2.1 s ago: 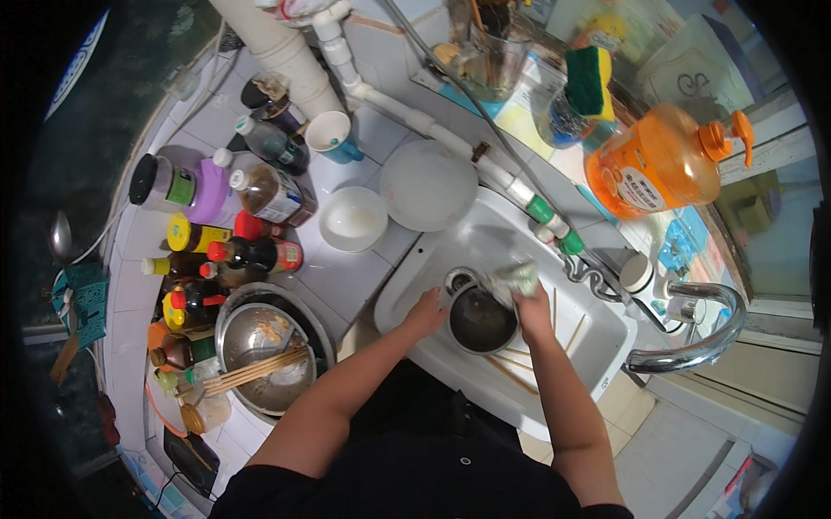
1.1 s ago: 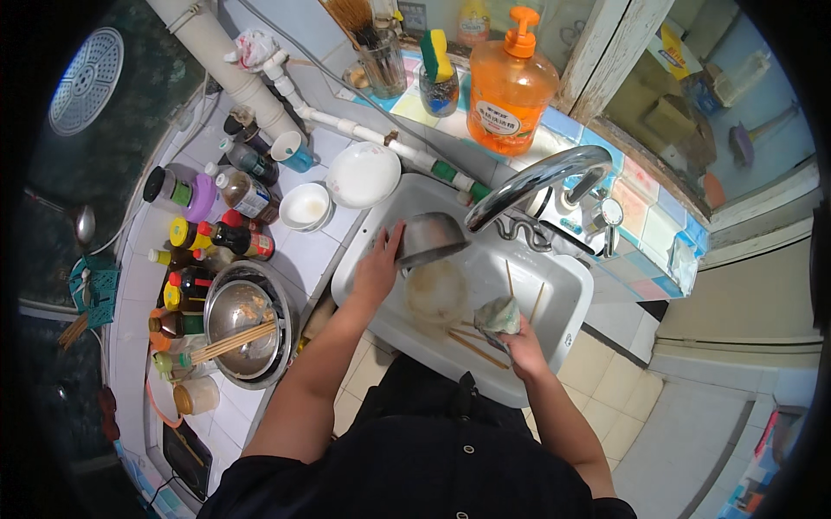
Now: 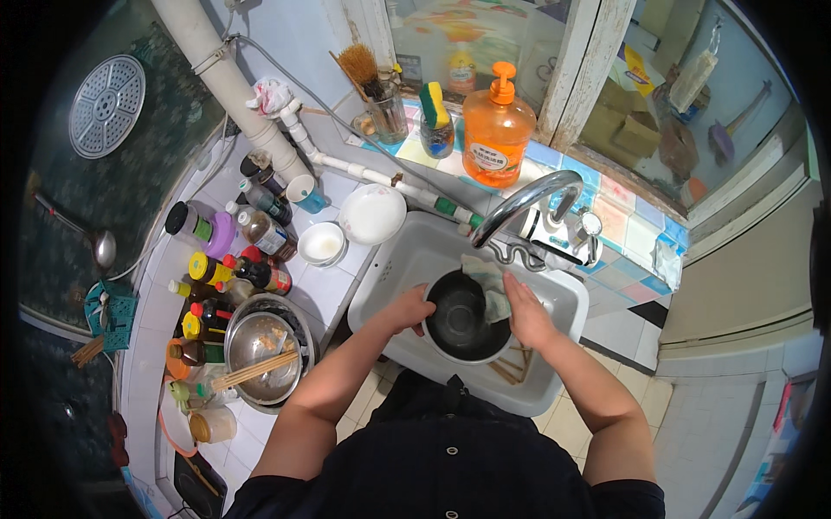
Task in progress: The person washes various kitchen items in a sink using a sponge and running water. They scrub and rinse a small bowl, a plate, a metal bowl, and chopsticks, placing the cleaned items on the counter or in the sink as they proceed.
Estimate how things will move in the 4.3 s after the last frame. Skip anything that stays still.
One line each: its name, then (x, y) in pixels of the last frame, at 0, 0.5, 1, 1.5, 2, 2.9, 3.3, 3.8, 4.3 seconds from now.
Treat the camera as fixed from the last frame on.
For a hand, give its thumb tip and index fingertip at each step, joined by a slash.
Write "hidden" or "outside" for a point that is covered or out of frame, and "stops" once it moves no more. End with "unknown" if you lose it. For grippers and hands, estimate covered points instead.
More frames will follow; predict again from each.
small dark steel bowl: (467, 315) (470, 314) (461, 290) (468, 315) (442, 311) (369, 222) (366, 220) (368, 211) (368, 211)
pale green dishcloth: (488, 285) (470, 271) (440, 316) (475, 293) (432, 300) (450, 303) (486, 331) (502, 350) (520, 370)
left hand: (434, 308)/(439, 295) (434, 303)/(435, 286) (429, 287)/(420, 279) (436, 307)/(437, 305) (421, 278)/(434, 290) (385, 255)/(385, 251) (385, 250)/(384, 245) (418, 315)/(412, 308) (434, 329)/(437, 327)
right hand: (516, 313)/(507, 276) (492, 282)/(474, 257) (447, 325)/(432, 310) (485, 298)/(465, 289) (448, 298)/(435, 269) (468, 284)/(450, 287) (507, 317)/(489, 318) (527, 339)/(511, 337) (544, 360)/(531, 357)

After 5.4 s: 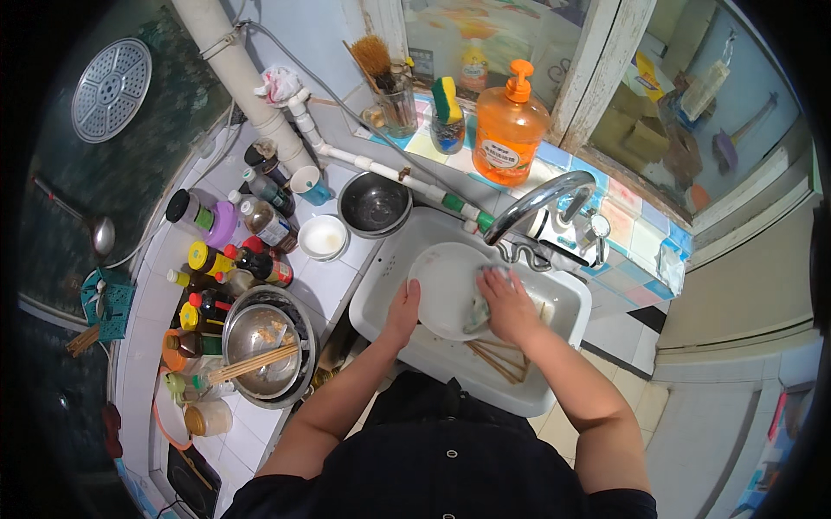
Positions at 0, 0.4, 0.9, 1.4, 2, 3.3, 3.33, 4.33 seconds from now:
pale green dishcloth: (482, 309) (445, 331) (444, 300) (487, 305) (502, 288) (516, 333) (513, 333) (494, 342)
white plate: (453, 291) (455, 284) (457, 304) (442, 286) (455, 285) (511, 317) stops
large steel basin: (270, 346) (270, 346) (270, 346) (270, 346) (270, 346) (270, 346) (270, 346) (325, 353)
medium steel mixing bowl: (262, 349) (262, 349) (262, 349) (262, 349) (262, 349) (262, 349) (262, 349) (317, 348)
bunch of wooden chopsticks: (252, 365) (252, 365) (252, 365) (252, 365) (252, 365) (252, 365) (252, 365) (289, 349)
left hand: (413, 281)/(424, 277) (408, 279)/(425, 279) (417, 289)/(425, 287) (421, 304)/(415, 295) (432, 287)/(430, 292) (445, 318)/(441, 308) (427, 324)/(422, 315) (315, 407)/(313, 394)
right hand: (489, 310)/(478, 274) (449, 345)/(436, 315) (459, 291)/(438, 260) (468, 313)/(472, 302) (488, 299)/(491, 290) (509, 339)/(508, 325) (505, 340)/(504, 326) (502, 325)/(494, 326)

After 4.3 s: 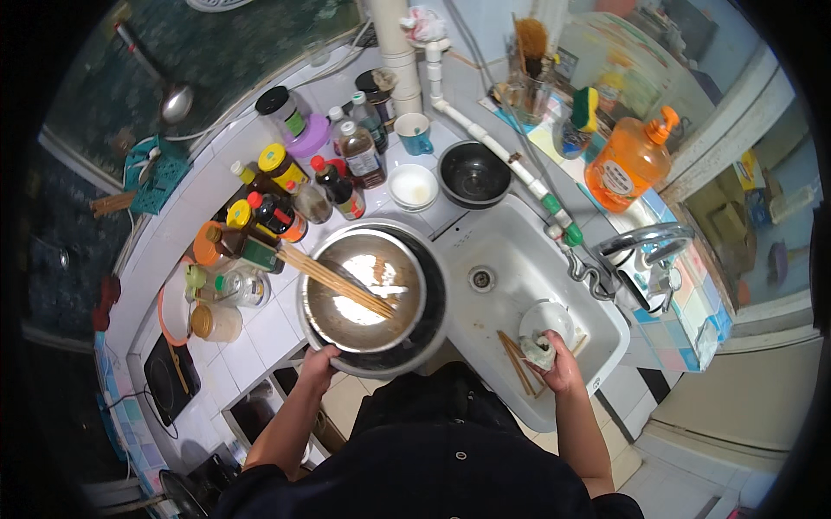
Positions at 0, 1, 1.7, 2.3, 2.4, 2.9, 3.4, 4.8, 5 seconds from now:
large steel basin: (374, 298) (499, 298) (487, 291) (497, 282) stops
medium steel mixing bowl: (365, 291) (496, 287) (487, 281) (487, 284) (488, 281) (539, 316) (540, 313) (638, 396) (641, 401)
bunch of wooden chopsticks: (336, 282) (488, 270) (491, 265) (468, 277) (463, 276) (488, 261) (482, 285) stops
metal spoon: hidden hidden hidden (498, 285) (498, 285) (538, 319) (537, 313) (629, 405) (659, 393)
left hand: (339, 348)/(340, 335) (455, 314)/(453, 312) (446, 287)/(442, 272) (474, 283)/(476, 280) (472, 281)/(473, 277) (470, 262)/(475, 254) (544, 342)/(556, 340) (627, 375)/(631, 376) (646, 373)/(647, 375)
right hand: (553, 333)/(544, 332) (536, 352)/(544, 346) (532, 337)/(542, 327) (490, 315)/(493, 321) (491, 314)/(490, 317) (538, 358)/(534, 360) (542, 362)/(538, 360) (622, 435)/(616, 427) (632, 436)/(622, 429)

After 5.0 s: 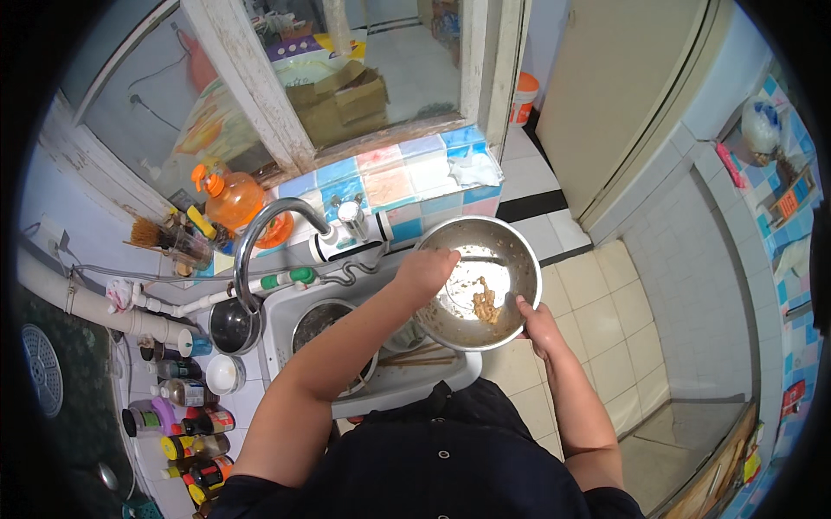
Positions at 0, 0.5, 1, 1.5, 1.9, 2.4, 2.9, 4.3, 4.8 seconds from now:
medium steel mixing bowl: (475, 283) (506, 262) (521, 248) (524, 238) (521, 253) (522, 269) (548, 274) (528, 271) (423, 320)
metal spoon: (475, 259) (490, 264) (482, 259) (492, 263) (518, 302) (527, 313) (488, 280) (483, 296) (318, 356)
left hand: (445, 269)/(448, 267) (460, 265)/(461, 262) (451, 264)/(454, 261) (468, 289)/(466, 285) (500, 310)/(501, 318) (506, 316)/(509, 326) (471, 290)/(473, 298) (453, 312)/(458, 324) (318, 381)/(314, 381)
right hand: (520, 298)/(513, 302) (549, 281)/(541, 285) (561, 273)/(560, 269) (557, 268)/(561, 264) (555, 273)/(556, 272) (561, 285)/(549, 292) (581, 293)/(569, 300) (567, 290)/(557, 297) (476, 318)/(470, 332)

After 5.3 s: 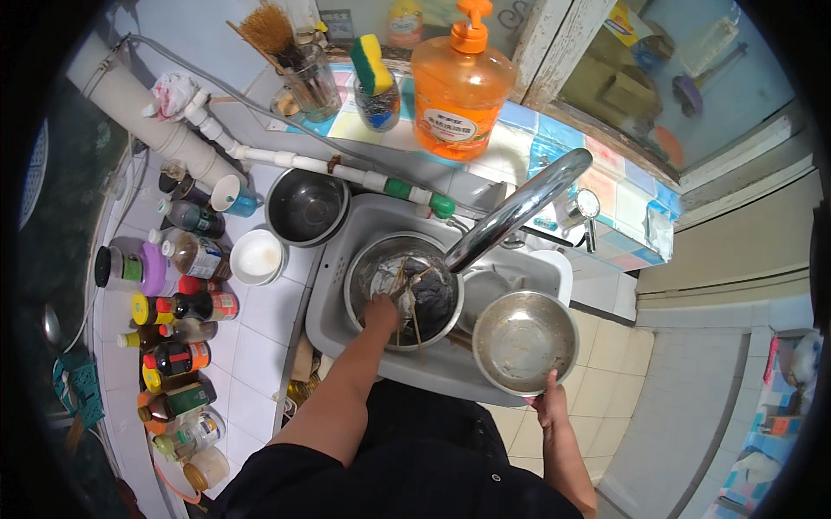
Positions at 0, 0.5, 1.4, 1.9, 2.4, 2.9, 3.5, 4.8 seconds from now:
medium steel mixing bowl: (525, 343) (503, 314) (503, 308) (503, 308) (503, 308) (503, 308) (505, 310) (474, 314)
bunch of wooden chopsticks: (405, 305) (407, 304) (386, 310) (379, 295) (379, 295) (379, 295) (387, 304) (371, 338)
left hand: (390, 312)/(384, 299) (410, 319)/(398, 313) (391, 319)/(388, 310) (391, 288)/(401, 282) (419, 279)/(420, 280) (415, 309)/(416, 306) (405, 323)/(380, 305) (385, 342)/(384, 342)
right hand: (555, 368)/(540, 372) (526, 337)/(524, 338) (608, 227)/(607, 212) (486, 286)/(470, 281) (415, 274)/(396, 276) (437, 291)/(429, 291) (500, 342)/(497, 343) (496, 357)/(496, 356)

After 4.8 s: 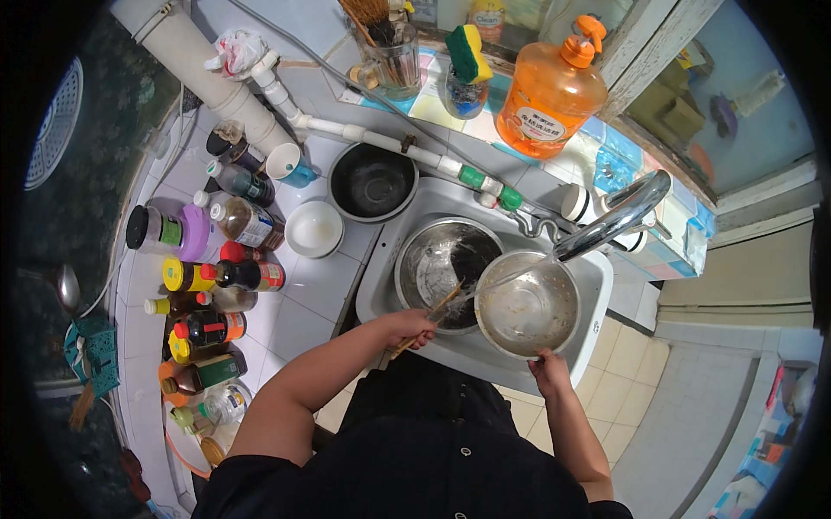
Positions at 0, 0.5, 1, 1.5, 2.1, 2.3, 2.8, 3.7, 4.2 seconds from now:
medium steel mixing bowl: (527, 305) (498, 303) (442, 275) (450, 274) stops
bunch of wooden chopsticks: (426, 320) (401, 299) (392, 307) (424, 287) (409, 305) (413, 305) (423, 309) (450, 307) (460, 290)
small bunch of wooden chopsticks: (516, 337) (516, 337) (516, 337) (516, 337) (516, 337) (515, 335) (492, 345) (486, 332) (473, 294)
metal spoon: (451, 305) (416, 279) (410, 285) (439, 281) (464, 283) stops
left hand: (437, 326)/(434, 325) (413, 300)/(410, 299) (399, 315)/(395, 314) (429, 298)/(424, 286) (412, 318)/(410, 302) (415, 321)/(413, 308) (424, 323)/(421, 314) (453, 305)/(461, 310) (462, 297)/(465, 298)
right hand: (539, 348)/(538, 347) (513, 345)/(511, 344) (460, 311)/(459, 312) (487, 327)/(484, 326) (505, 341)/(514, 326) (513, 347)/(528, 330) (495, 356)/(499, 352) (474, 335)/(468, 340) (453, 312)/(442, 316)

